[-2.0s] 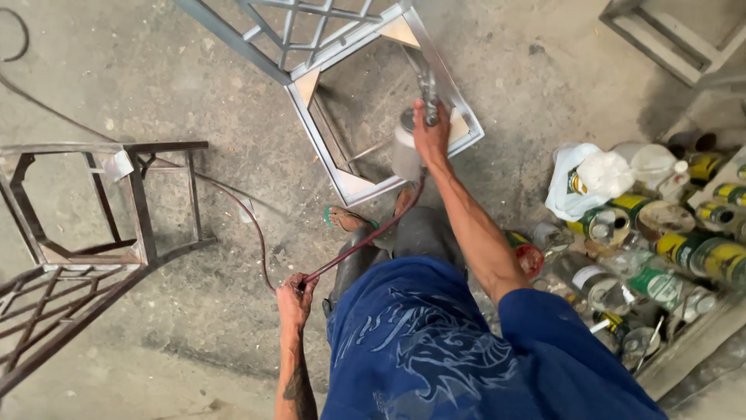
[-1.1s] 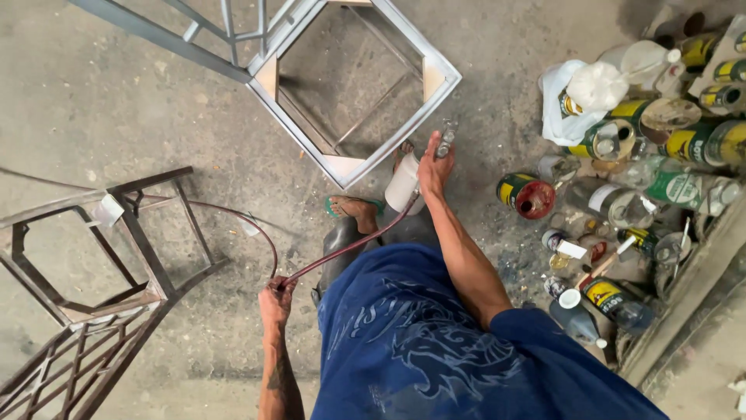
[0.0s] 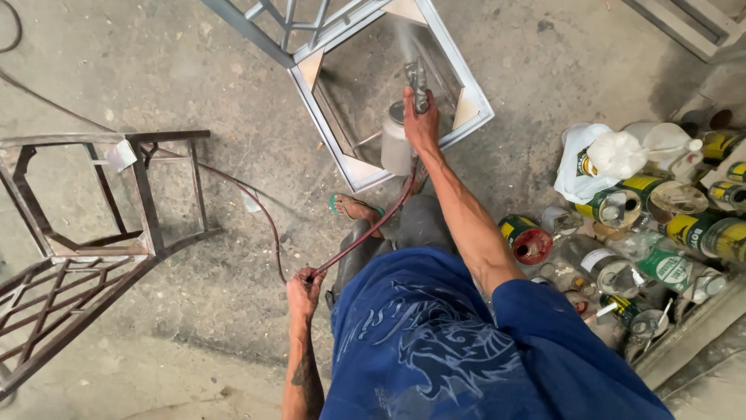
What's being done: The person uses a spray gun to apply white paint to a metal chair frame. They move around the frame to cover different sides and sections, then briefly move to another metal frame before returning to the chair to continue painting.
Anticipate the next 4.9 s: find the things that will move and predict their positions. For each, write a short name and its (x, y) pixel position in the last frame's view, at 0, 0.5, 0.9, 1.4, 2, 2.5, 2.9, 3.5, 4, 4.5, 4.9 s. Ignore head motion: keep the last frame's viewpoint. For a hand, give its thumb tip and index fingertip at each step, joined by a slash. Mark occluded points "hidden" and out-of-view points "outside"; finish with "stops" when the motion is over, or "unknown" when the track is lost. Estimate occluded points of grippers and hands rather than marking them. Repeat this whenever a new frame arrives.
metal spray gun with paint cup: (401, 119) (408, 120) (404, 127) (390, 124) (376, 151) (365, 141) (356, 130) (419, 166) (420, 166) (414, 190) (393, 193)
dark red air hose: (323, 267) (323, 263) (322, 268) (327, 271) (340, 274) (346, 269) (359, 260) (440, 253) (438, 265) (433, 266) (405, 287)
left hand: (326, 272)/(321, 275) (322, 268)/(319, 273) (323, 274)/(318, 277) (329, 276)/(326, 277) (344, 280)/(342, 276) (348, 276)/(345, 271) (361, 264)/(358, 262) (442, 259)/(437, 255) (437, 271)/(431, 265) (432, 270)/(425, 264) (406, 293)/(401, 287)
right hand: (405, 86)/(414, 97) (417, 82)/(418, 96) (411, 91)/(415, 104) (390, 93)/(395, 104) (356, 131)/(367, 133) (348, 120)/(360, 126) (337, 110)/(349, 112) (403, 164)/(419, 160) (406, 162)/(423, 154) (403, 194)/(420, 183) (382, 189)/(392, 186)

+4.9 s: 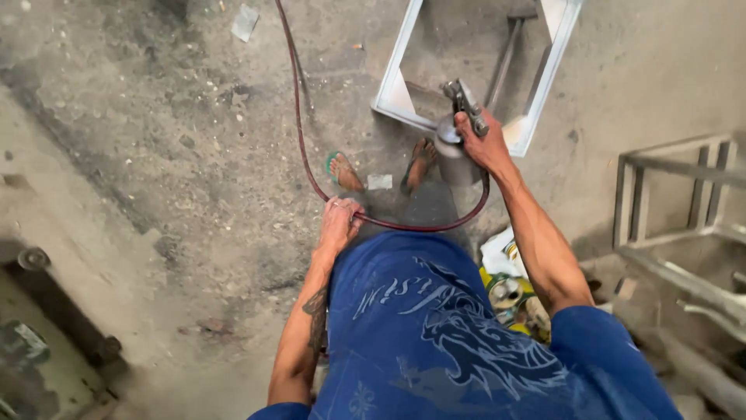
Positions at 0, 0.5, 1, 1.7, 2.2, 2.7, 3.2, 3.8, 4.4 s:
metal spray gun with paint cup: (456, 128) (399, 189) (441, 220) (483, 235) (486, 199) (462, 143) (481, 69) outside (486, 3)
dark red air hose: (366, 218) (300, 196) (318, 219) (347, 214) (314, 178) (273, 89) outside outside outside
left hand: (362, 223)/(363, 215) (291, 194)/(298, 183) (310, 217)/(317, 209) (339, 214)/(344, 207) (313, 183)/(316, 176) (271, 100)/(274, 90) outside outside outside
right hand: (455, 115)/(459, 122) (418, 165)/(406, 179) (469, 193)/(454, 205) (520, 220)/(501, 224) (541, 187)/(504, 194) (523, 139)/(493, 142) (528, 69)/(503, 75) outside/(516, 3) (524, 22)/(495, 34)

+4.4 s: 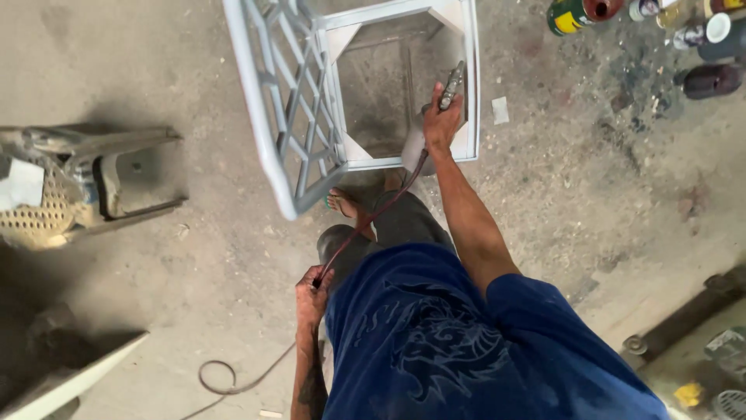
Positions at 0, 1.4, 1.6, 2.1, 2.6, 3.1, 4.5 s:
metal spray gun with paint cup: (429, 121) (441, 149) (442, 151) (436, 121) (444, 151) (432, 157) (482, 274)
dark red air hose: (330, 262) (308, 262) (303, 264) (334, 263) (323, 275) (313, 274) (378, 331)
left hand: (332, 271)/(331, 272) (306, 280)/(305, 285) (300, 284)/(301, 287) (330, 284)/(333, 285) (317, 294)/(319, 297) (310, 292)/(309, 294) (374, 335)/(369, 331)
right hand: (438, 83)/(443, 99) (441, 134)/(445, 146) (443, 140)/(436, 152) (432, 107)/(436, 117) (439, 143)/(442, 151) (425, 145)/(432, 152) (497, 255)/(491, 257)

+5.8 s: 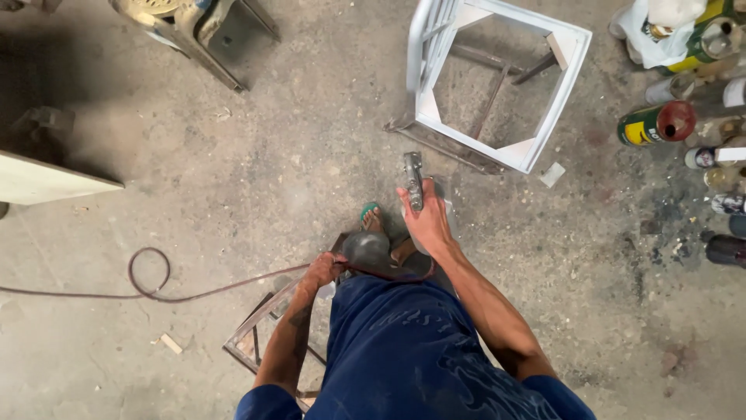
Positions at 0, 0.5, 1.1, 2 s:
metal spray gun with paint cup: (416, 189) (445, 164) (439, 188) (445, 203)
dark red air hose: (350, 265) (366, 241) (282, 279) (314, 285)
left hand: (346, 266)/(351, 261) (366, 248)/(367, 242) (431, 260)/(441, 252) (446, 250)/(447, 245)
right hand: (401, 189)/(417, 192) (422, 180)/(442, 176) (433, 190)/(442, 191) (437, 218)/(442, 211)

